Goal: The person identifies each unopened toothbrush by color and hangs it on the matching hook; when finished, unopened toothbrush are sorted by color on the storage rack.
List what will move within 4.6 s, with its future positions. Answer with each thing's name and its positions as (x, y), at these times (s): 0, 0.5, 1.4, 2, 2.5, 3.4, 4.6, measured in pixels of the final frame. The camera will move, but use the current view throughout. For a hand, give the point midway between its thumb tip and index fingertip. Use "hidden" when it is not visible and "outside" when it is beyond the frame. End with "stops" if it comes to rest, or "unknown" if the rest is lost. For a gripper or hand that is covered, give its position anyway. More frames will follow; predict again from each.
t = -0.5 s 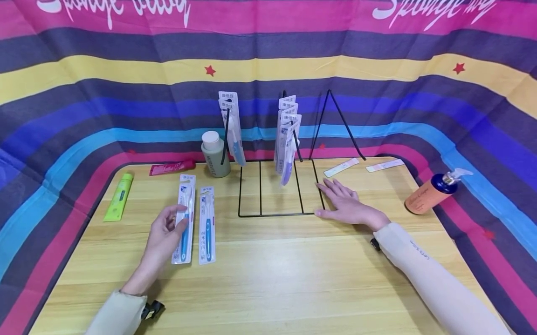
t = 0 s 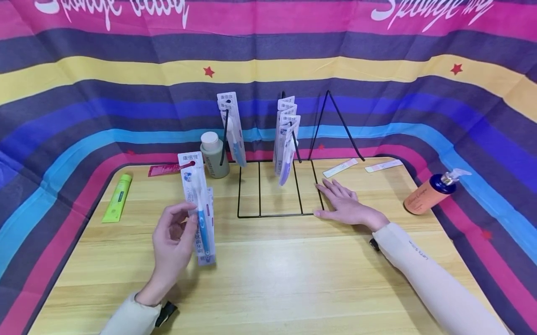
packaged blue toothbrush: (197, 203) (222, 197) (230, 148) stops
left hand: (189, 213) (216, 211) (226, 161) (210, 177) (197, 212) (203, 230) unknown

